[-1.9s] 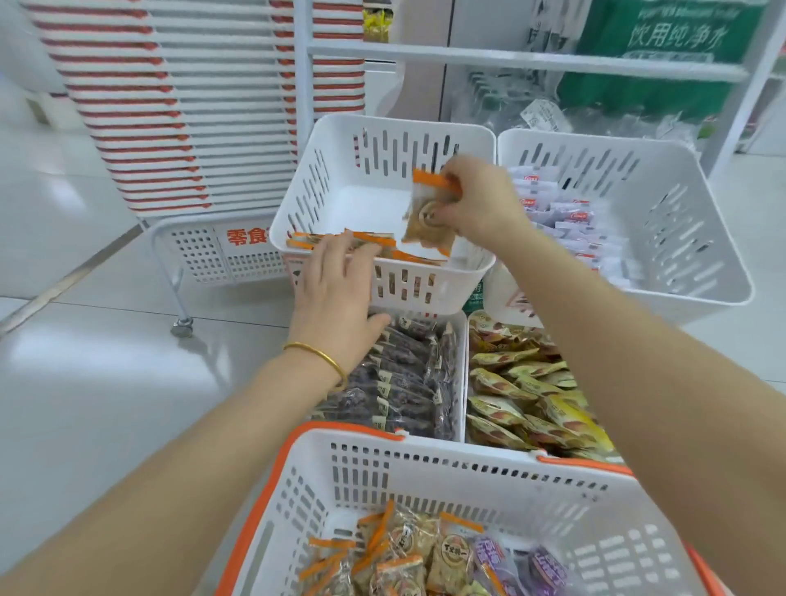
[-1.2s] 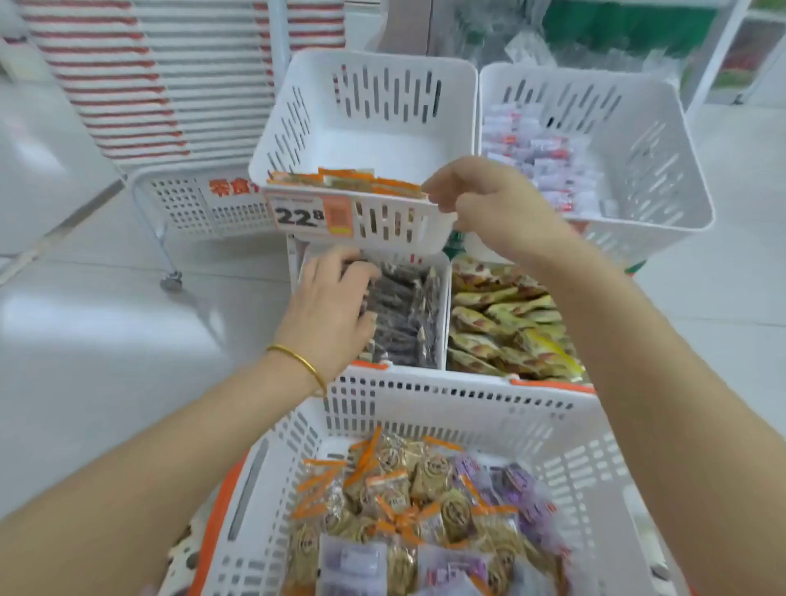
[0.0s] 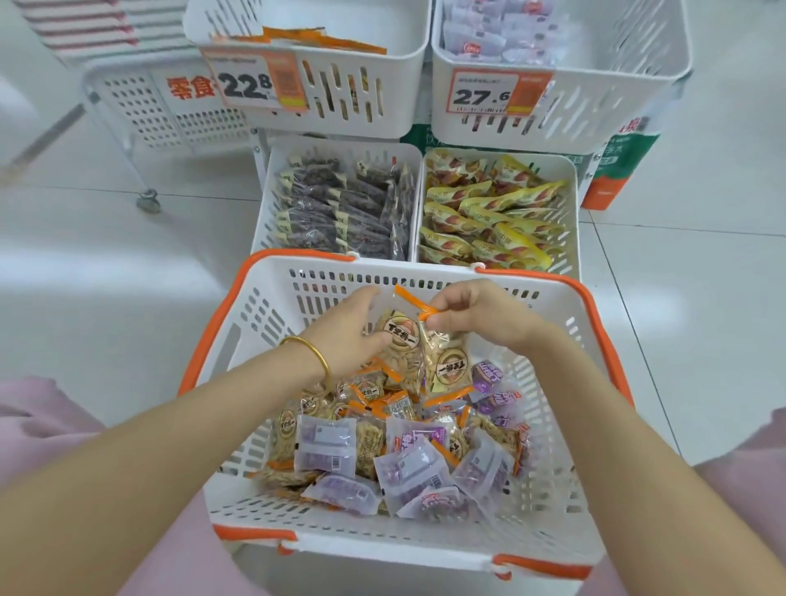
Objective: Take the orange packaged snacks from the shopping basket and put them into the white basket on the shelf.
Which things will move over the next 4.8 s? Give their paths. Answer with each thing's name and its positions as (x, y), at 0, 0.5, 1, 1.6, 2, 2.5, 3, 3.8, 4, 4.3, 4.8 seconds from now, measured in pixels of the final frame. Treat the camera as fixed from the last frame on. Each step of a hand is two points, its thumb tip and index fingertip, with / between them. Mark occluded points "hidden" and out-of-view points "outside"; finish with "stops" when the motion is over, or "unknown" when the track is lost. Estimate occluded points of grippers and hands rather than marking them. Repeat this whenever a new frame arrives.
orange snack packets: (424, 350) (417, 320) (387, 275) (361, 255) (373, 172) outside (265, 36) hidden hidden hidden hidden
orange snack packets: hidden hidden hidden hidden hidden hidden hidden (401, 362) (406, 363) (394, 364) (357, 377)
left hand: (394, 332)/(382, 281) (397, 291)/(406, 299) (355, 273)/(357, 254) (379, 276)/(357, 237) (373, 191)/(349, 133) (257, 133)/(239, 76) (253, 130)/(245, 82) (323, 352)/(330, 331) (328, 358)/(334, 338) (331, 348)/(342, 331) (327, 346)/(337, 331)
right hand: (422, 324)/(424, 326) (406, 271)/(420, 278) (427, 269)/(430, 257) (381, 265)/(401, 232) (363, 140)/(352, 120) outside (223, 15)/(260, 28) (411, 334)/(408, 336) (420, 361)/(437, 347) (394, 353)/(401, 355) (356, 371)/(371, 370)

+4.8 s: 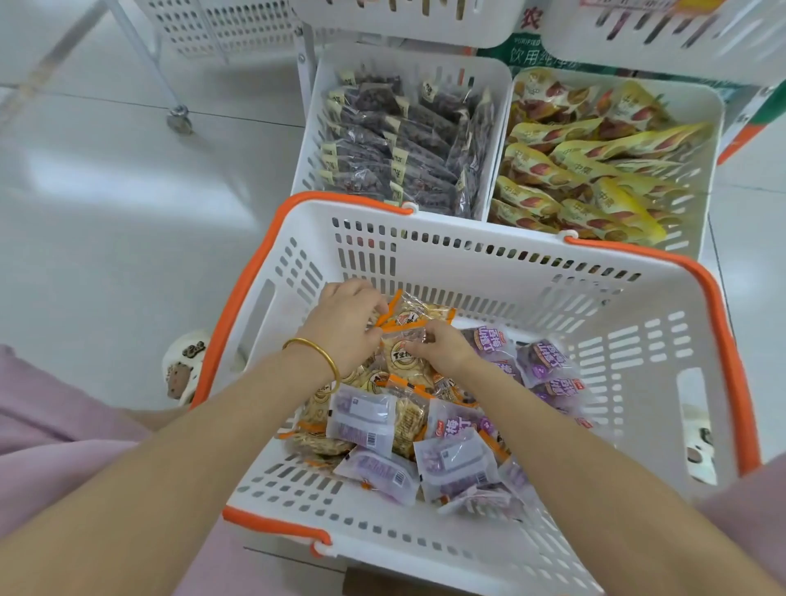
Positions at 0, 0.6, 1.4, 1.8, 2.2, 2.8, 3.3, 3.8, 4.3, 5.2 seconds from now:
orange snack packets: (405, 353) (439, 299) (439, 76) outside outside outside stops
orange snack packets: hidden hidden hidden hidden hidden (379, 266) (398, 327) (371, 345) (422, 270) outside
left hand: (376, 317)/(388, 299) (401, 291)/(399, 267) (440, 109)/(432, 57) outside outside (310, 62)/(331, 16) (335, 319)/(351, 288) (333, 323)/(345, 299) (442, 299)/(432, 264) (464, 13)/outside
right hand: (402, 341)/(421, 343) (447, 289)/(447, 288) (459, 6)/outside outside outside outside (421, 323)/(413, 300) (383, 336)/(403, 340) (445, 256)/(430, 249) outside

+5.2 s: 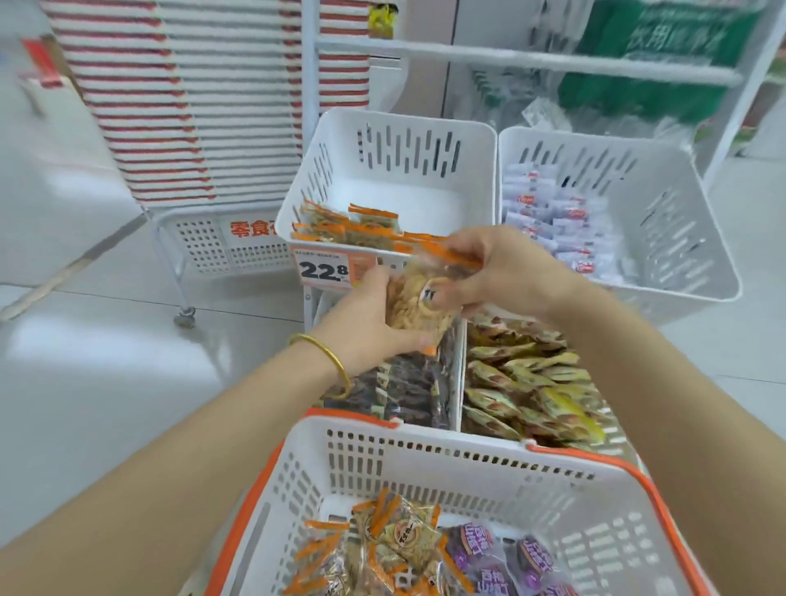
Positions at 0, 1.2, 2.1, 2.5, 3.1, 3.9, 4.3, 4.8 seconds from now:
orange snack packets: (427, 295) (420, 227) (420, 227) (420, 227) (420, 227) (420, 227) hidden hidden
orange snack packets: hidden hidden (377, 588) (414, 545) (443, 509) (408, 363) (358, 155) (331, 188)
left hand: (437, 336)/(412, 276) (353, 388)/(374, 352) (340, 595)/(351, 548) (382, 528)/(376, 468) (415, 469)/(431, 478) (425, 375)/(395, 321) (343, 282)/(318, 220) (340, 306)/(325, 230)
right hand: (431, 302)/(429, 278) (449, 324)/(410, 297) (395, 582)/(401, 592) (425, 509)/(427, 514) (461, 450)/(466, 461) (408, 349)/(405, 329) (362, 150)/(376, 139) (330, 195)/(342, 192)

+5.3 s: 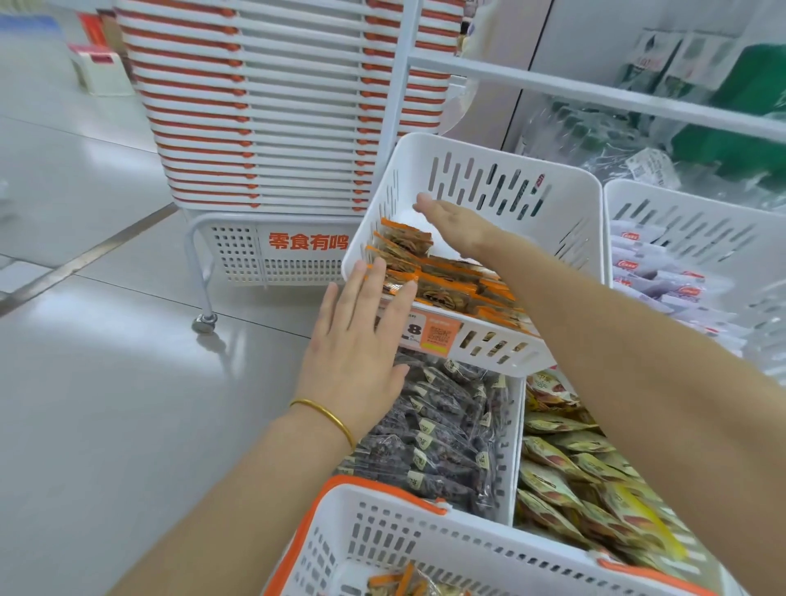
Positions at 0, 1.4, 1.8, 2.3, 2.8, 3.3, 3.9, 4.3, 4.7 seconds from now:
orange snack packets: hidden outside outside outside outside (565, 278) (449, 245) (462, 246) (462, 246)
left hand: (399, 365)/(403, 281) outside outside/(404, 571) (500, 593)/(492, 569) outside (503, 363)/(453, 273) (441, 360)/(421, 281) (448, 402)/(450, 327) outside
right hand: (418, 191)/(419, 202) outside/(440, 585) outside outside outside (574, 277)/(587, 264) (462, 253)/(456, 236) (551, 289)/(527, 236) outside

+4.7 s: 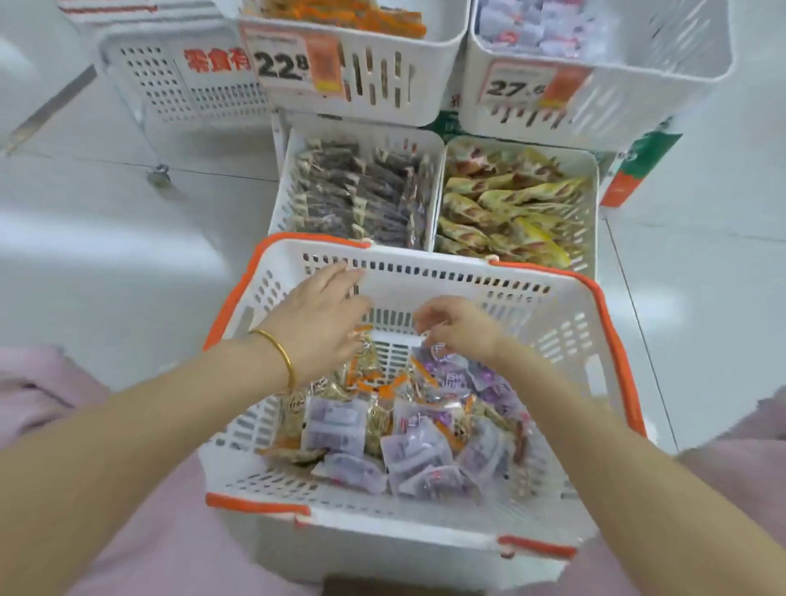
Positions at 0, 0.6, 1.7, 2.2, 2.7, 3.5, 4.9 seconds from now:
orange snack packets: (424, 379) (428, 390) (443, 331) (484, 292) (418, 300) (403, 259) (391, 7)
left hand: (362, 332)/(372, 292) (386, 358)/(392, 325) (416, 336)/(412, 316) (381, 303)/(393, 289) (379, 273)/(377, 234) (372, 230)/(381, 240) (351, 108)/(338, 40)
right hand: (437, 332)/(416, 322) (454, 398)/(469, 405) (458, 306)/(449, 307) (492, 272)/(475, 274) (444, 282)/(424, 283) (431, 272)/(430, 282) outside

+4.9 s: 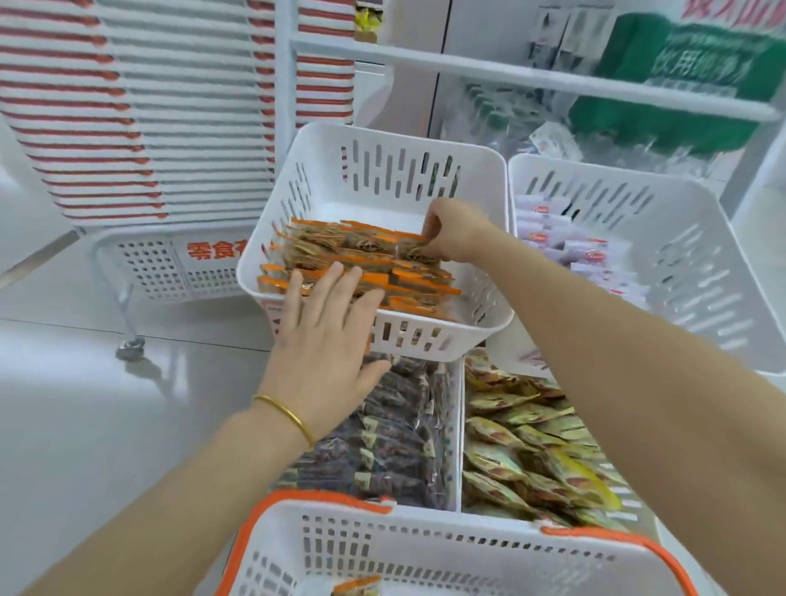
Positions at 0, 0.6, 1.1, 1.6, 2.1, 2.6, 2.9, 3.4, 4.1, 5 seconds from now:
orange snack packets: hidden hidden hidden outside outside outside outside outside outside (524, 559)
left hand: (380, 368)/(368, 298) (382, 504)/(388, 463) outside outside outside outside outside (493, 548)/(487, 590) outside/(523, 546) (547, 594)/(496, 499)
right hand: (429, 244)/(426, 236) (510, 461)/(485, 450) outside outside outside outside outside (579, 580)/(592, 573) (528, 536)/(534, 542) (533, 536)/(522, 505)

